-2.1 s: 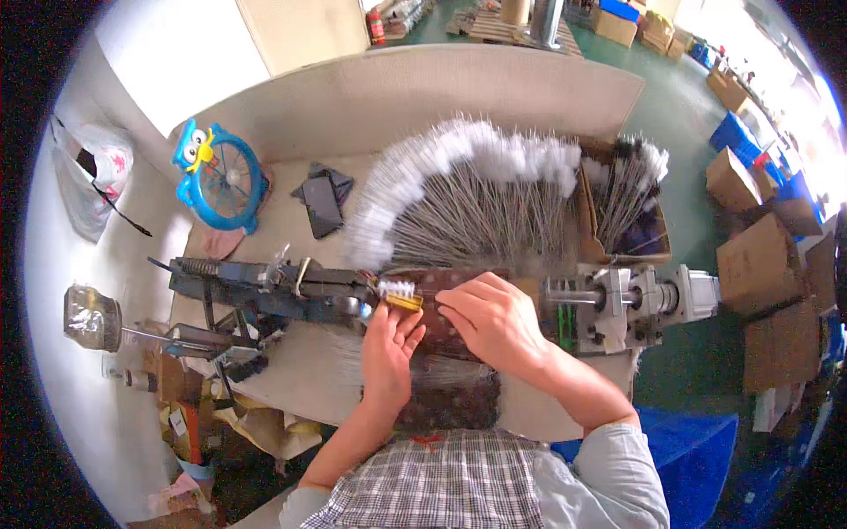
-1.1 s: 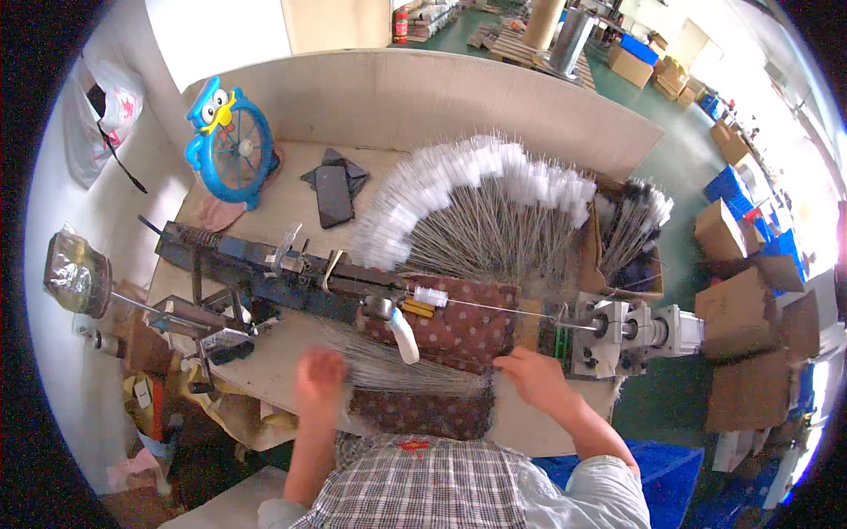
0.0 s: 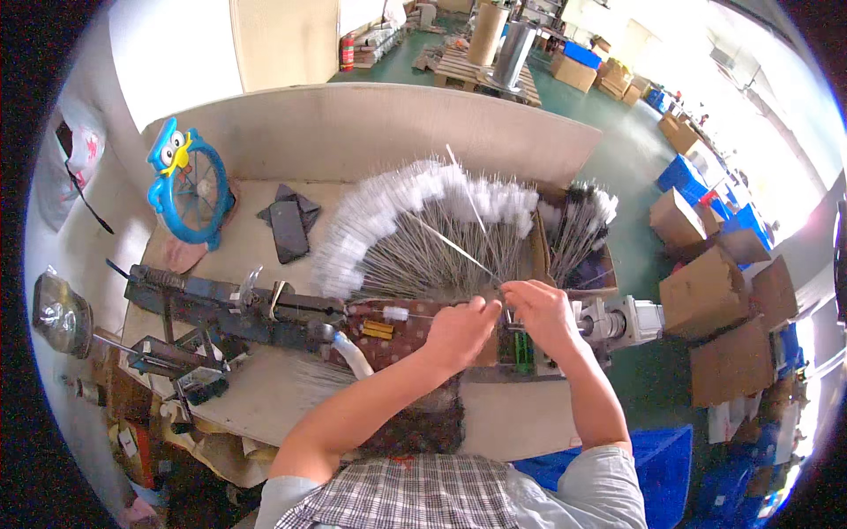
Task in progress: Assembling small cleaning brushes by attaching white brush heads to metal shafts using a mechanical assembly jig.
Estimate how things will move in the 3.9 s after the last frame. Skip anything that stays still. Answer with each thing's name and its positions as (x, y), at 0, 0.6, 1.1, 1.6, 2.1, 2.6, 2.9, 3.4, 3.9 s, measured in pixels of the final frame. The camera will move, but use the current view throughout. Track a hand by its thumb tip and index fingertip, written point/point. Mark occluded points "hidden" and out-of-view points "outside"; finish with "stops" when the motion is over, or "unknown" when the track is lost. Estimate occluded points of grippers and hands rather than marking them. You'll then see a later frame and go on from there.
small yellow grooved block: (377, 329) (377, 329) (377, 329) (377, 329) (368, 330) (379, 343) (389, 353) (423, 318) (376, 299)
folded wire brush shaft: (470, 245) (454, 301) (454, 320) (453, 316) (430, 318) stops
white bristle tuft: hidden hidden hidden hidden hidden (236, 359) (240, 359) (396, 317) (358, 312)
left hand: (491, 324)/(489, 314) (433, 281)/(433, 270) (318, 352)/(345, 365) (364, 349)/(354, 362) (362, 357)/(351, 356) (226, 366)/(236, 369) (232, 367)/(238, 369) (395, 325)/(401, 325) (359, 319)/(365, 322)
right hand: (513, 299)/(508, 288) (492, 316)/(491, 311) (355, 321)/(356, 316) (362, 318)/(364, 314) (382, 346)/(375, 330) (395, 345)/(382, 337) (411, 351)/(397, 340) (439, 319)/(436, 306) (393, 301)/(394, 295)

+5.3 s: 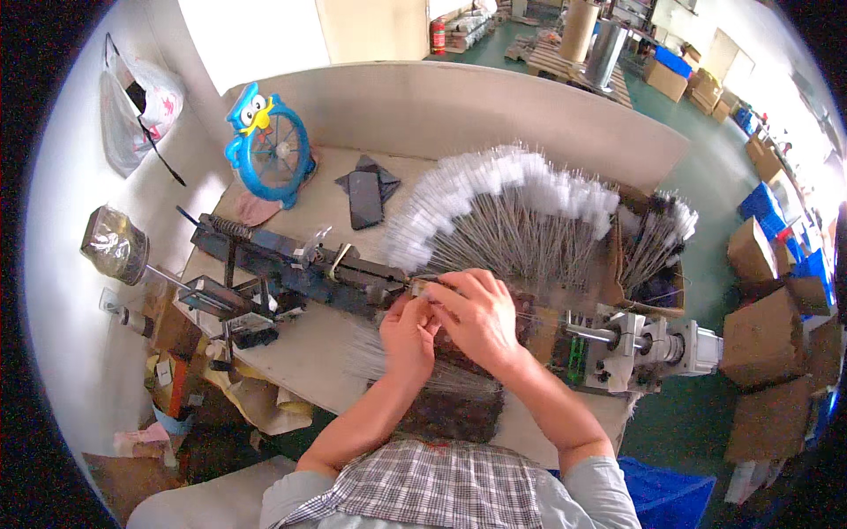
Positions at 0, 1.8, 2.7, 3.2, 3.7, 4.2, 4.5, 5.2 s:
white-taped clamp lever handle: (401, 327) (401, 327) (401, 327) (431, 330) (383, 326) (383, 326) (383, 326) (413, 332)
small yellow grooved block: (423, 286) (433, 301) (433, 310) stops
folded wire brush shaft: (532, 316) (486, 310) (489, 311) (489, 311) (489, 311) (478, 281) hidden hidden
folded wire brush shaft: hidden hidden (469, 368) (482, 367) (573, 257) (553, 295) (490, 318) (508, 313)
white bristle tuft: (418, 287) (424, 299) (434, 301) (434, 301) (434, 301) (446, 274) hidden hidden
left hand: (425, 297)/(420, 303) (387, 296)/(427, 289) (214, 346)/(230, 351) (449, 324)/(453, 336) (454, 367)/(459, 392) (535, 299)/(536, 292) (483, 339)/(487, 317) (424, 333)/(402, 344)
right hand: (441, 308)/(437, 288) (471, 322)/(470, 309) (506, 377)/(507, 374) (512, 380)/(505, 370) (615, 320)/(608, 306) (563, 308)/(565, 303) (509, 320)/(510, 313) (418, 298)/(424, 293)

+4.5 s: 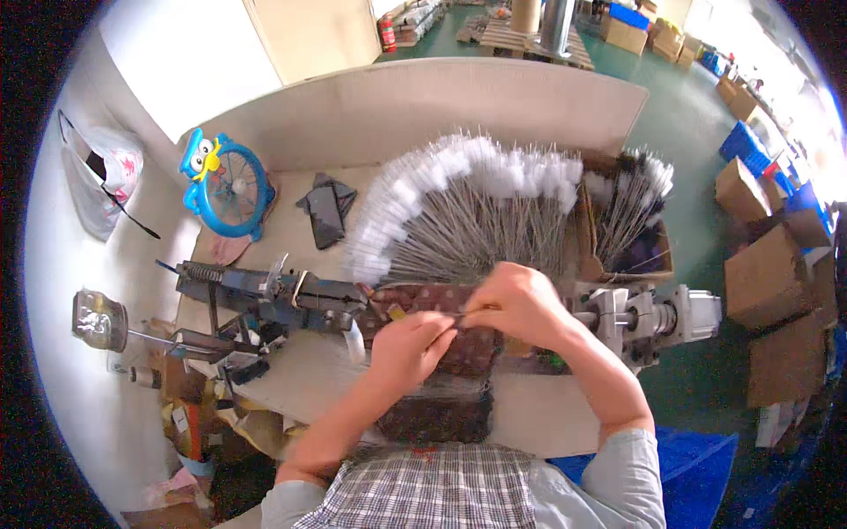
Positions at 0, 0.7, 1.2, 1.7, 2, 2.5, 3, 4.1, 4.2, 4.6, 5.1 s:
white-taped clamp lever handle: (355, 343) (384, 344) (368, 336) stops
small yellow grooved block: (397, 313) (397, 313) (396, 315) (397, 329) (413, 330) (440, 314) (390, 296) (383, 299) (384, 301) (386, 298) (390, 297)
folded wire brush shaft: (458, 317) (469, 310) (499, 313) stops
white bristle tuft: hidden hidden hidden (262, 345) (256, 348) (404, 303) (356, 305) (347, 308) stops
left hand: (454, 339)/(454, 317) (398, 342)/(381, 355) (402, 347)/(391, 341) (268, 349)/(277, 352) (281, 351)/(287, 353) (423, 312)/(429, 311) (387, 307)/(398, 314) (392, 308)/(393, 306) (390, 310)/(393, 308) (385, 308)/(392, 304) (395, 308)/(397, 305)
right hand: (473, 318)/(475, 310) (383, 309)/(388, 303) (402, 324)/(402, 308) (415, 337)/(407, 329) (431, 331)/(422, 323) (456, 316)/(451, 301) (403, 299)/(405, 292) (409, 317)/(400, 300) (408, 318)/(399, 301) (406, 315)/(396, 299) (414, 317)/(408, 297)

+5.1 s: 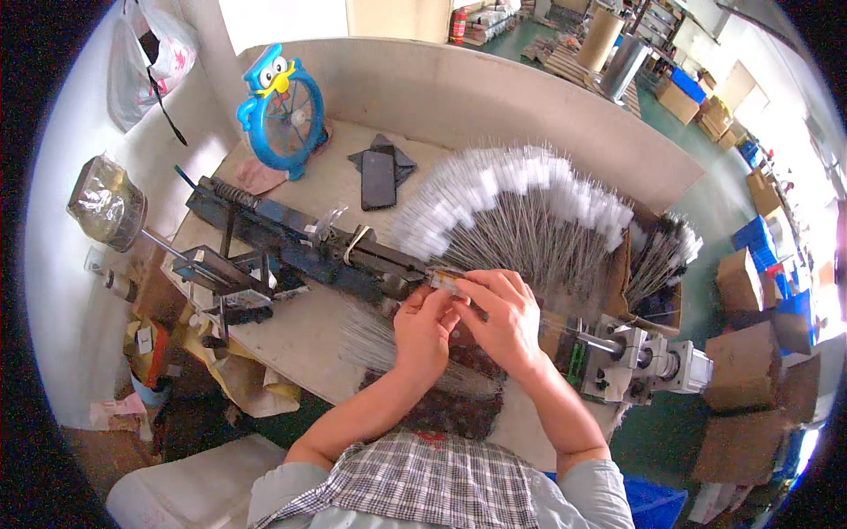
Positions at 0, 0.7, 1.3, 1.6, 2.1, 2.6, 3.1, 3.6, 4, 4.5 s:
small yellow grooved block: (447, 279) (443, 277) (446, 287) (449, 318) stops
folded wire brush shaft: (553, 324) (553, 324) (508, 308) (520, 312) (520, 312) (520, 312) (520, 312) hidden hidden hidden
folded wire brush shaft: hidden hidden hidden hidden (475, 354) (474, 357) (578, 268) (548, 283) (509, 310) (523, 311)
white bristle tuft: (443, 282) (439, 280) (474, 289) (484, 298) (484, 298) (484, 298) (484, 298) (484, 298) hidden hidden
dark metal bristle dispenser lever: (220, 331) (220, 331) (220, 331) (220, 331) (196, 316) (216, 330) stops
left hand: (442, 291)/(445, 289) (434, 287)/(441, 287) (400, 283)/(442, 283) (411, 323)/(416, 304) (183, 315)/(198, 321) (428, 322)/(431, 324) (419, 351)/(435, 382) (533, 285)/(530, 279) (440, 333)/(443, 344) (430, 317)/(414, 332)
right hand: (464, 304)/(466, 284) (454, 298)/(452, 277) (477, 314)/(480, 304) (491, 365)/(491, 360) (514, 367)/(517, 364) (520, 380)/(510, 364) (617, 341)/(610, 327) (578, 305)/(577, 296) (463, 299)/(467, 294) (429, 281)/(434, 279)

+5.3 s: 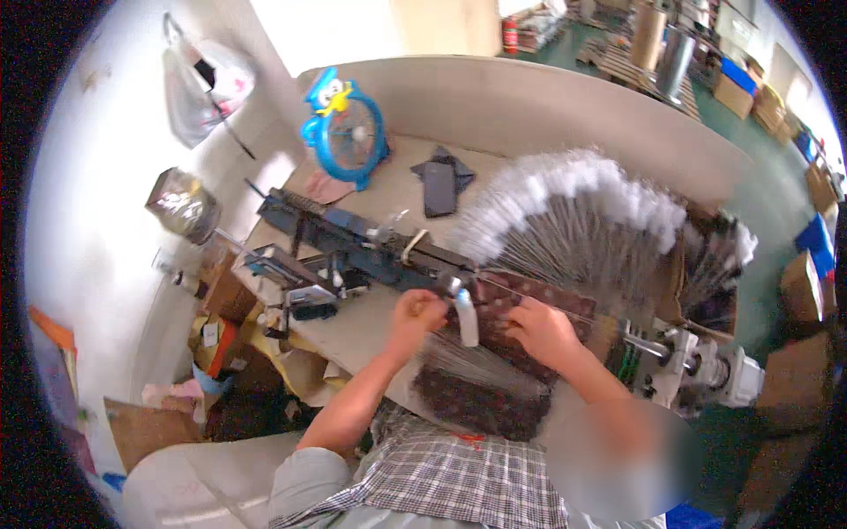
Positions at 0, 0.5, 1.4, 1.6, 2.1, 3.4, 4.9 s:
small yellow grooved block: (507, 324) (500, 322) (539, 310) (505, 274) (505, 282) (499, 279) (495, 293)
white bristle tuft: hidden (355, 292) (510, 289) (485, 278) (492, 281) (503, 283) (496, 287)
left hand: (440, 307)/(431, 306) (342, 297)/(351, 301) (510, 298)/(515, 302) (487, 289)/(493, 294) (468, 279)/(495, 287) (491, 289)/(495, 286) (458, 288)/(492, 286)
right hand: (509, 333)/(512, 324) (514, 327)/(510, 317) (554, 314)/(553, 299) (515, 278)/(519, 274) (501, 291)/(509, 279) (510, 300)/(519, 276) (540, 314)/(540, 305)

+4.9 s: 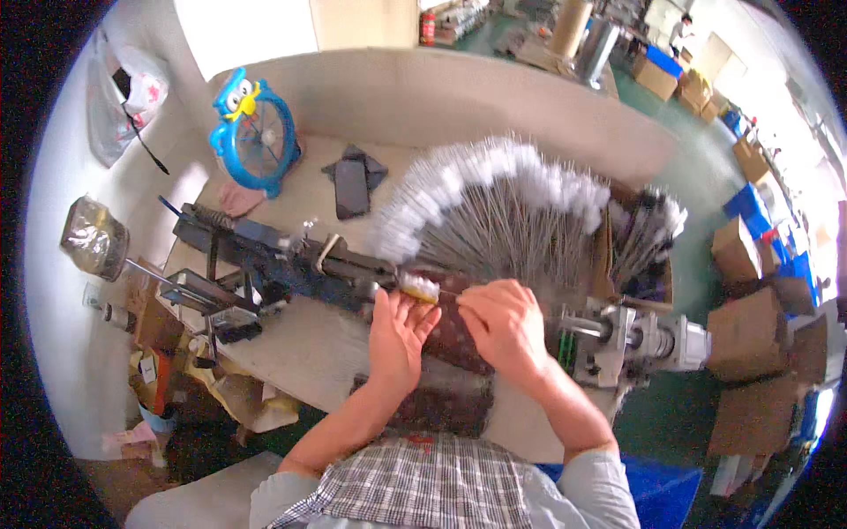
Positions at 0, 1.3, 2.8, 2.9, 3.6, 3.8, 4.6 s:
white-taped clamp lever handle: hidden (409, 324) (382, 315) (382, 315) (399, 321) stops
small yellow grooved block: (420, 292) (421, 304) (421, 304) (421, 304) (421, 304) (419, 306) (421, 319)
folded wire brush shaft: (470, 299) (498, 302) hidden hidden hidden hidden hidden
folded wire brush shaft: hidden (471, 359) (460, 301) (506, 305) (512, 310) (472, 297) (472, 297)
white bristle tuft: (420, 286) (439, 287) hidden hidden hidden hidden hidden
left hand: (381, 291)/(416, 285) (395, 328)/(399, 322) (467, 324)/(464, 305) (409, 325)/(421, 340) (408, 323)/(402, 323) (409, 316)/(405, 318) (265, 312)/(272, 315)
right hand: (469, 310)/(468, 301) (523, 379)/(513, 370) (480, 303)/(480, 297) (420, 289)/(423, 283) (409, 286)/(412, 281) (439, 316)/(435, 310) (437, 325)/(432, 311)

